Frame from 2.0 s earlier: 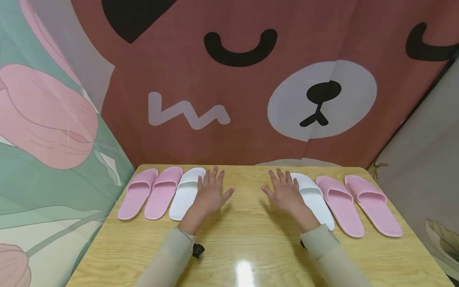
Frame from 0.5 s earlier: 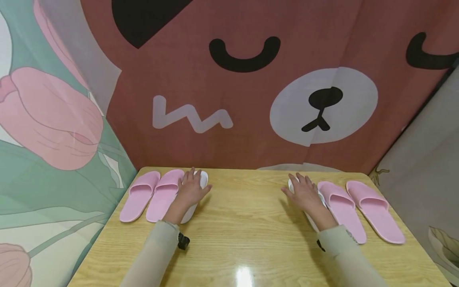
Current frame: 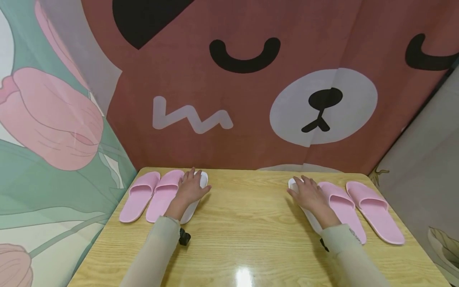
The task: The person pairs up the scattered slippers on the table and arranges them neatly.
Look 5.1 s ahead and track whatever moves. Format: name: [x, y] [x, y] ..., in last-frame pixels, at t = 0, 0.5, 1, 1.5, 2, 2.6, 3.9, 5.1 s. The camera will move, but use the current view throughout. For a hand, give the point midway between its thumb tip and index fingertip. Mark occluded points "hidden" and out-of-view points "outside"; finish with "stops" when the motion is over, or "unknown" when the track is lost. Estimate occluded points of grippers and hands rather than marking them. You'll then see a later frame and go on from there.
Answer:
white slipper: [190, 196] [190, 196] [191, 197] [191, 197] [193, 198] [196, 198] [203, 197] [212, 196]
white slipper: [309, 206] [309, 206] [309, 207] [309, 206] [309, 206] [310, 205] [302, 202] [297, 198]
left hand: [207, 178] [207, 179] [207, 180] [206, 182] [207, 182] [207, 181] [214, 179] [223, 177]
right hand: [293, 183] [297, 186] [297, 188] [296, 188] [296, 187] [298, 184] [290, 179] [285, 176]

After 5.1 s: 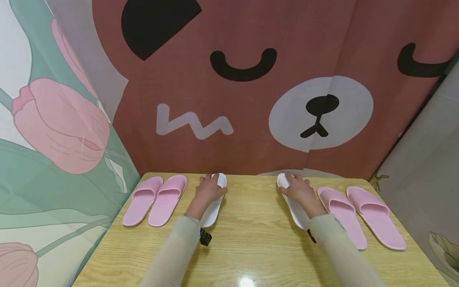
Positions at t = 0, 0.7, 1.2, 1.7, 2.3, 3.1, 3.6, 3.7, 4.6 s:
white slipper: [212, 199] [217, 199] [220, 199] [224, 199] [228, 199] [232, 199] [235, 199] [235, 199] [240, 198]
white slipper: [295, 201] [291, 201] [287, 200] [285, 200] [282, 200] [278, 199] [274, 199] [273, 199] [269, 199]
left hand: [224, 181] [228, 181] [230, 180] [233, 180] [237, 180] [241, 180] [243, 180] stops
right hand: [285, 181] [281, 180] [279, 179] [276, 179] [274, 179] [271, 178] [267, 178] stops

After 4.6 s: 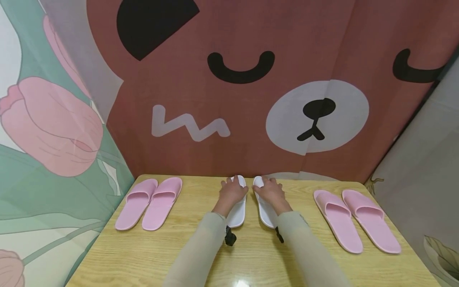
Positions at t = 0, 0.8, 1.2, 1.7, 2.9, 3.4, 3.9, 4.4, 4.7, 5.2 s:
right hand: [261, 181] [258, 183] [258, 183] [258, 184] [259, 183] [262, 181] [285, 179] [297, 185] [301, 187] [310, 190]

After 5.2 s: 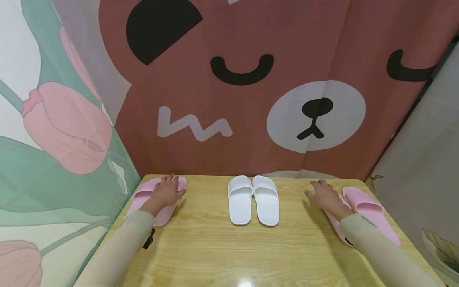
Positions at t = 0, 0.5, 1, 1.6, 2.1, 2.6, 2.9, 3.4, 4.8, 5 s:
pink slipper: [338, 215] [338, 215] [336, 214] [337, 214] [338, 215] [338, 214] [339, 214] [340, 215] [329, 210] [329, 210]
right hand: [311, 187] [317, 189] [319, 191] [324, 192] [323, 192] [324, 193] [325, 193] [326, 193] [315, 186] [314, 186]

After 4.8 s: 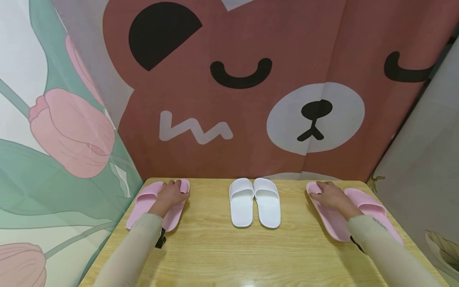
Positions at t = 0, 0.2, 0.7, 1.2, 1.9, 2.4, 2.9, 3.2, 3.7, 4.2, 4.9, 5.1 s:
pink slipper: [174, 205] [174, 205] [175, 205] [177, 204] [180, 204] [182, 204] [184, 203] [186, 203] [189, 203] [190, 203] stops
pink slipper: [329, 210] [328, 210] [323, 209] [319, 207] [310, 205] [305, 203] [301, 200] [297, 200] [291, 200] [285, 200] [278, 199] [276, 199]
left hand: [185, 189] [185, 188] [186, 187] [189, 186] [191, 186] [193, 185] [195, 185] [198, 184] [200, 184] stops
right hand: [316, 187] [315, 187] [310, 186] [305, 185] [297, 182] [294, 179] [290, 177] [287, 176] [281, 177] [274, 176] [268, 176] [266, 176]

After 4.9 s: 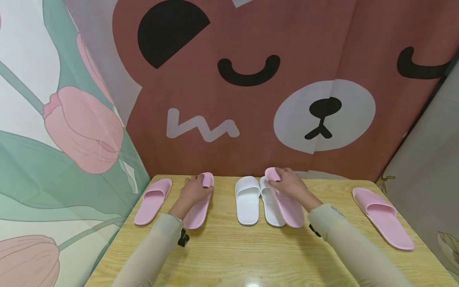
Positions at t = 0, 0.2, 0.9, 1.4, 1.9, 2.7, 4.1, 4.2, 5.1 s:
pink slipper: [285, 198] [282, 198] [276, 198] [272, 197] [268, 197] [261, 197] [245, 198] [244, 198] [237, 200]
right hand: [274, 174] [272, 174] [266, 174] [261, 174] [257, 174] [250, 174] [236, 177] [235, 176] [229, 178]

